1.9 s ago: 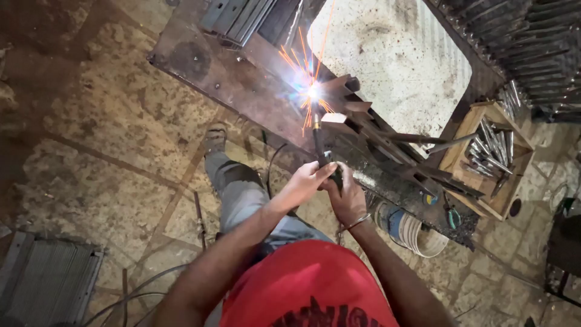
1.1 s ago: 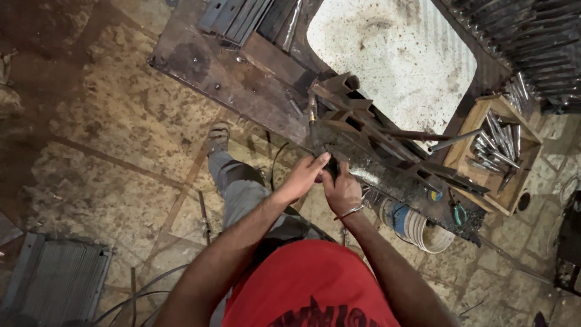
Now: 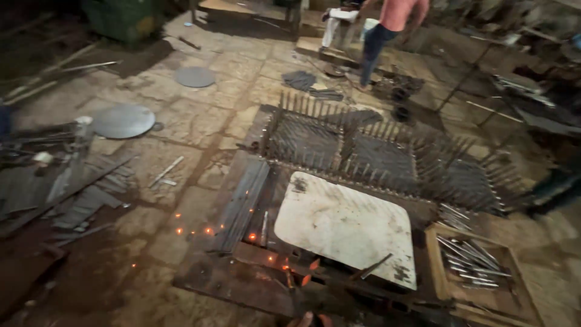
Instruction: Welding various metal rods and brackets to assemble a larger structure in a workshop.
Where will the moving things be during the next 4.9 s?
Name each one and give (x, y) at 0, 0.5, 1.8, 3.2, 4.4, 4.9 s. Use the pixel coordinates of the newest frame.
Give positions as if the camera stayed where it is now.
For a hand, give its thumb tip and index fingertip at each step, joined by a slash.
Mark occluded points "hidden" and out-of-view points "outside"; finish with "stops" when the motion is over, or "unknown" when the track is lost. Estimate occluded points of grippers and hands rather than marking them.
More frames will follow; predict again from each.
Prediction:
welding torch: (308, 317) (311, 325) (311, 305) stops

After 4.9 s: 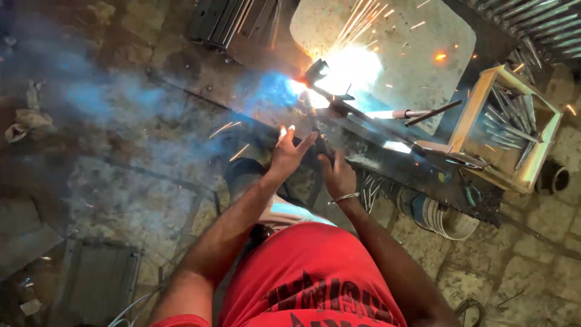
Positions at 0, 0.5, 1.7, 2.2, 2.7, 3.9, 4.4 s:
welding torch: (320, 141) (322, 141) (309, 130) (309, 135) (308, 141) (319, 145) (320, 135)
left hand: (315, 136)/(291, 127) (313, 136)/(289, 125) (304, 141)/(281, 130) unknown

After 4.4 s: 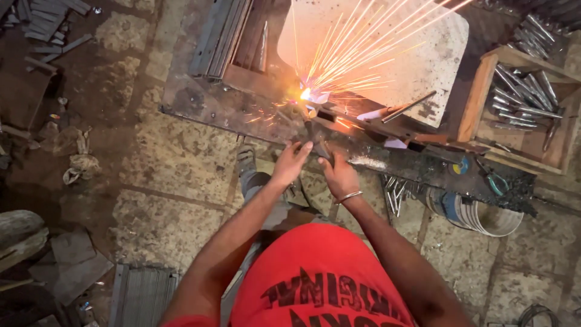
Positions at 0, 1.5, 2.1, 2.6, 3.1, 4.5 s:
welding torch: (319, 143) hidden hidden outside (366, 93) (352, 96)
left hand: (309, 145)/(301, 145) (242, 85)/(247, 90) (288, 88)/(284, 86) (291, 71)/(280, 74) (303, 71)/(295, 73) (299, 70)/(296, 74)
right hand: (321, 160)/(333, 154) (499, 135)/(509, 121) unknown

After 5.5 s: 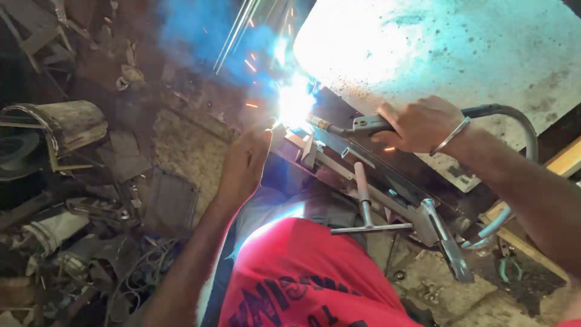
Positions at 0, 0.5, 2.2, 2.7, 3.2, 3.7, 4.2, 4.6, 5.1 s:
welding torch: (370, 124) (399, 112) (480, 172) stops
T-handle clamp screw: (370, 229) (370, 229) (370, 229) (370, 229) (370, 229) (367, 201) (363, 209) (368, 219) (370, 215)
left hand: (267, 134)/(273, 120) (270, 134)/(276, 129) (277, 151)/(277, 121) (262, 161)/(274, 127) (263, 157)/(274, 124) (283, 138)/(277, 104) (282, 138)/(267, 116) (284, 139)/(275, 117) (281, 134)/(276, 116)
right hand: (376, 140)/(389, 113) (407, 136)/(419, 101) unknown

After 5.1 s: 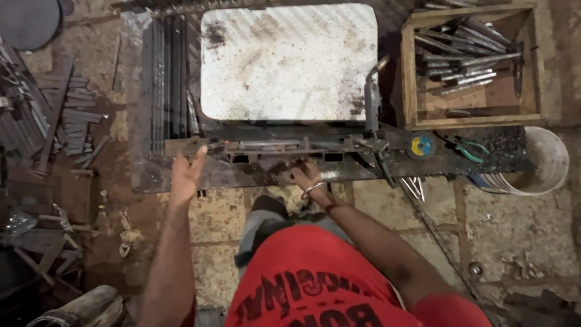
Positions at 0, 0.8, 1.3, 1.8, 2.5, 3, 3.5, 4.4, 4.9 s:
flat steel bar with two rods: (292, 141) (292, 141) (292, 141) (292, 141) (292, 141) (284, 136) (281, 92) (279, 35) (282, 37)
left hand: (203, 148)/(198, 144) (205, 152)/(196, 146) (157, 156)/(156, 154) (211, 179)/(212, 180) (152, 146)/(158, 151) (256, 142)/(258, 139) (257, 90)/(260, 91) (224, 84)/(217, 93) (225, 86)/(221, 89)
right hand: (289, 167)/(290, 158) (339, 186)/(345, 180) (428, 154)/(439, 141) (364, 170)/(367, 167) (420, 149)/(423, 145) (317, 144)/(319, 135) (309, 96)/(310, 93) (353, 78)/(359, 82) (357, 80)/(360, 85)

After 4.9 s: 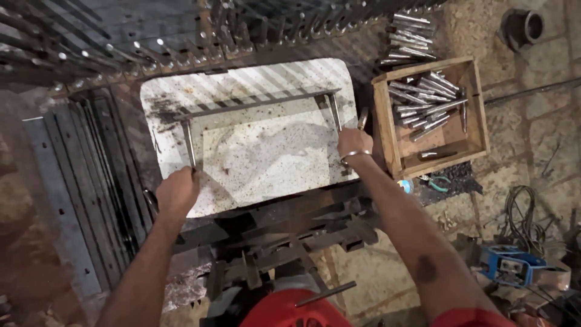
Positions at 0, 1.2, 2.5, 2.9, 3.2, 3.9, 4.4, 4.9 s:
flat steel bar with two rods: (257, 104) (278, 152) outside outside outside outside stops
left hand: (198, 174)/(190, 175) (172, 172)/(157, 179) (299, 133)/(282, 112) (299, 135)/(282, 114) (300, 133)/(283, 113) (303, 132)/(286, 112) (296, 128)/(287, 111) (244, 194)/(225, 157)
right hand: (343, 137)/(345, 139) (396, 144)/(395, 136) outside outside outside outside (453, 189)/(456, 174) (443, 253)/(455, 228)

